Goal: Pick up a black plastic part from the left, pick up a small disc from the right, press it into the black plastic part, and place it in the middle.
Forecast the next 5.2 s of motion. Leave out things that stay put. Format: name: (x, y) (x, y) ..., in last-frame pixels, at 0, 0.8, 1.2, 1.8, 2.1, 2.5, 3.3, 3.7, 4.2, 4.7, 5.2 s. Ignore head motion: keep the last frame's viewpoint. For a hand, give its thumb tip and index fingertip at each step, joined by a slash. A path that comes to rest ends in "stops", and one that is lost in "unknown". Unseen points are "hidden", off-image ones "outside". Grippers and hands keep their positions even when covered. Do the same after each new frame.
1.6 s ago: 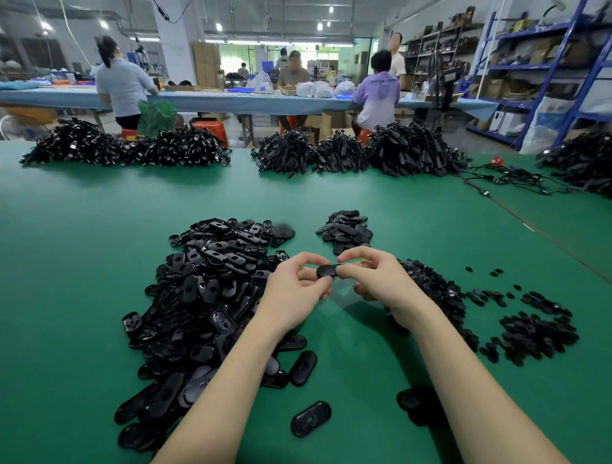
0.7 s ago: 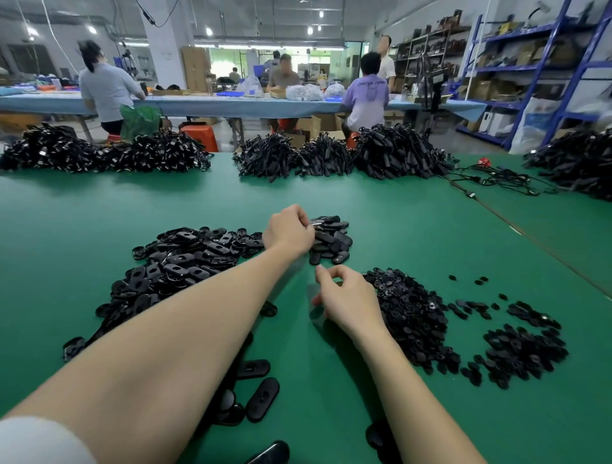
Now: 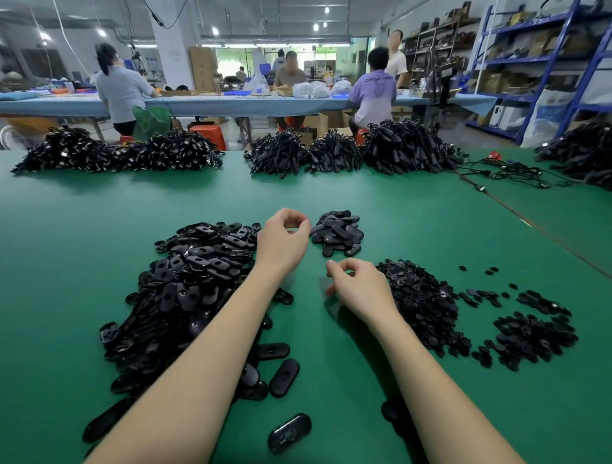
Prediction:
black oval plastic part: hidden hidden hidden (315, 263) (318, 259) (327, 267) (326, 272) (325, 273) (330, 262) (329, 259) (323, 256)
left hand: (306, 219)/(308, 220) (294, 291)/(301, 285) (285, 270)/(292, 268) (297, 264)/(311, 254) (309, 267)/(316, 254) (319, 272)/(324, 262) (319, 275)/(326, 268) (318, 276)/(325, 268) (325, 276)/(324, 262) (332, 274)/(328, 256) (327, 272)/(323, 254)
right hand: (329, 259)/(329, 277) (317, 278)/(322, 293) (323, 274)/(325, 284) (360, 276)/(359, 281) (361, 314)/(371, 305) (371, 308)/(370, 302) (372, 301)/(371, 295) (378, 293)/(372, 293) (342, 265)/(339, 256) (334, 262)/(333, 253) (329, 258)/(328, 254)

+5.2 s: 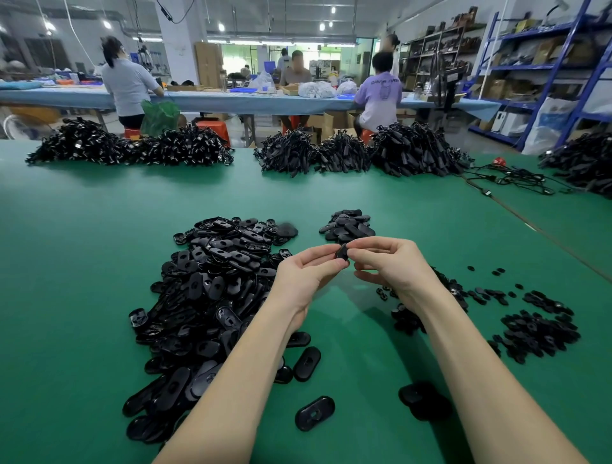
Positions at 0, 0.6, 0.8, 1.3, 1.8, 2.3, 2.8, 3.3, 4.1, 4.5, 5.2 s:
black oval plastic part: (342, 252) (347, 249) (347, 251) (346, 254) (344, 256) (336, 258) (338, 261) (334, 269) (342, 253) (348, 221) hidden
left hand: (346, 266)/(341, 250) (350, 264)/(345, 246) (352, 265)/(350, 246) (343, 263)/(349, 251) (336, 260)/(342, 252) (341, 268)/(343, 259) (342, 273)/(344, 261) (336, 280)/(340, 269) (343, 256)/(341, 248) (346, 216)/(341, 219) (304, 263)/(300, 242)
right hand: (348, 254)/(347, 250) (348, 250)/(354, 248) (349, 254)/(354, 250) (347, 259)/(353, 246) (349, 258)/(349, 254) (343, 265)/(345, 261) (344, 268)/(347, 265) (342, 277)/(345, 272) (355, 262)/(354, 257) (359, 259)/(358, 252) (352, 265)/(351, 267)

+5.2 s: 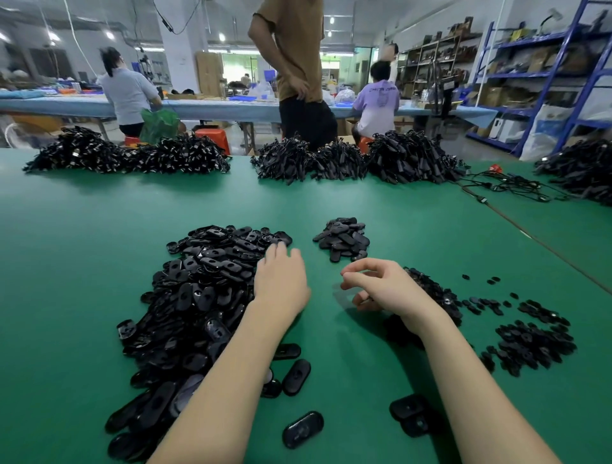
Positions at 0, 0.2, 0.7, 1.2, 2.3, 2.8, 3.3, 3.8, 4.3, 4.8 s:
black oval plastic part: hidden hidden hidden (326, 271) (338, 269) (343, 259) (340, 267) (339, 265) (343, 267) (345, 266)
small black disc: hidden hidden hidden hidden (359, 261) (353, 260) (346, 268) (343, 266) hidden hidden
left hand: (297, 272)/(293, 251) (281, 283)/(287, 271) (300, 273)/(293, 269) (320, 258)/(322, 266) (324, 266)/(333, 259) (338, 271)/(334, 262) (338, 260)/(339, 259) (331, 260)/(338, 255) (338, 262)/(345, 255) (341, 261)/(346, 256)
right hand: (345, 274)/(343, 276) (341, 278)/(339, 279) (339, 278)/(339, 281) (370, 268)/(363, 273) (362, 268)/(357, 259) (355, 265)/(354, 259) (346, 272)/(347, 265) (344, 269)/(348, 264) (343, 272)/(349, 270) (344, 270)/(349, 270)

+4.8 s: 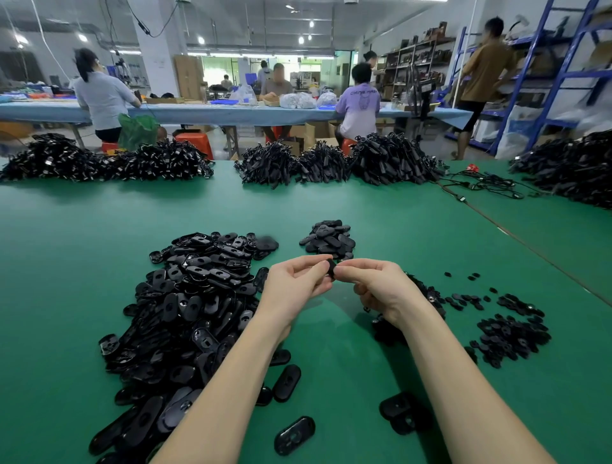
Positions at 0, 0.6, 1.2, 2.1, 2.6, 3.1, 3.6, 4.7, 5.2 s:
black oval plastic part: (332, 269) (324, 271) (322, 273) (324, 278) (322, 277) (321, 276) (334, 257) hidden hidden
left hand: (327, 264)/(332, 259) (324, 275)/(323, 267) (324, 280)/(319, 270) (326, 289)/(322, 278) (325, 286)/(321, 276) (317, 285)/(321, 271) (331, 259)/(333, 249) (300, 293)/(283, 272) (293, 292)/(302, 279)
right hand: (331, 273)/(336, 272) (325, 271)/(333, 271) (325, 276)/(331, 273) (327, 285)/(334, 281) (329, 283)/(334, 280) (330, 277)/(331, 270) (356, 272)/(355, 272) (318, 295)/(318, 298) (315, 291)/(314, 296)

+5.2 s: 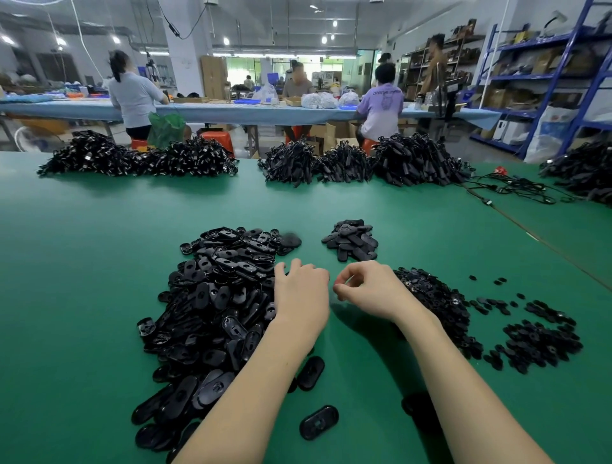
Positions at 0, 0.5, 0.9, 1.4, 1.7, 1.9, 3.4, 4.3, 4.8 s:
black oval plastic part: hidden (345, 271) (344, 271) (344, 274) (344, 275) (343, 271) (348, 261) (349, 260) (348, 268)
left hand: (316, 288)/(325, 275) (341, 263)/(343, 268) (334, 264)/(335, 265) (332, 267)/(333, 264) (329, 277)/(338, 268) (338, 275)/(334, 269) (342, 259)/(353, 260) (344, 259)/(355, 260) (351, 274)/(356, 265)
right hand: (338, 288)/(337, 292) (358, 279)/(357, 283) (385, 295)/(380, 294) (390, 302)/(385, 301) (390, 300)/(382, 297) (384, 293)/(380, 293) (353, 260)/(352, 260) (351, 260)/(358, 259) (353, 270)/(359, 267)

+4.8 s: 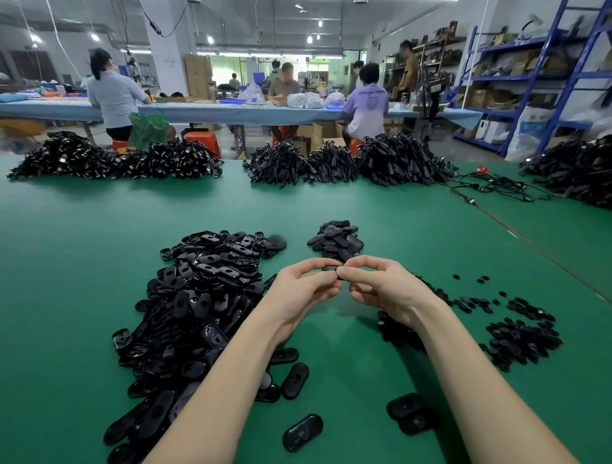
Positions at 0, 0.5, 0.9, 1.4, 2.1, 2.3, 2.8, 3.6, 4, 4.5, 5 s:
black oval plastic part: (332, 271) (330, 274) (331, 275) (330, 279) (321, 258) (327, 234) (340, 225) hidden hidden hidden hidden
black oval plastic part: (283, 356) (283, 356) (283, 356) (283, 356) (283, 356) (283, 356) (283, 356) (283, 356) (279, 357) (324, 293) (337, 276)
left hand: (336, 277)/(340, 267) (336, 283)/(336, 275) (334, 285)/(334, 276) (334, 288)/(335, 279) (320, 261)/(318, 256) (327, 233)/(323, 227) (341, 221)/(336, 219) (322, 258)/(327, 266) (316, 256)/(325, 269) (329, 268)/(343, 276) (334, 276)/(341, 274)
right hand: (337, 274)/(343, 270) (338, 281)/(340, 278) (338, 284)/(343, 279) (338, 287)/(342, 282) (336, 269)/(345, 281) (345, 266)/(354, 278) (352, 265)/(360, 279) (326, 268)/(335, 283) (283, 355)/(288, 340) (336, 294)/(339, 290) (372, 312)/(372, 310)

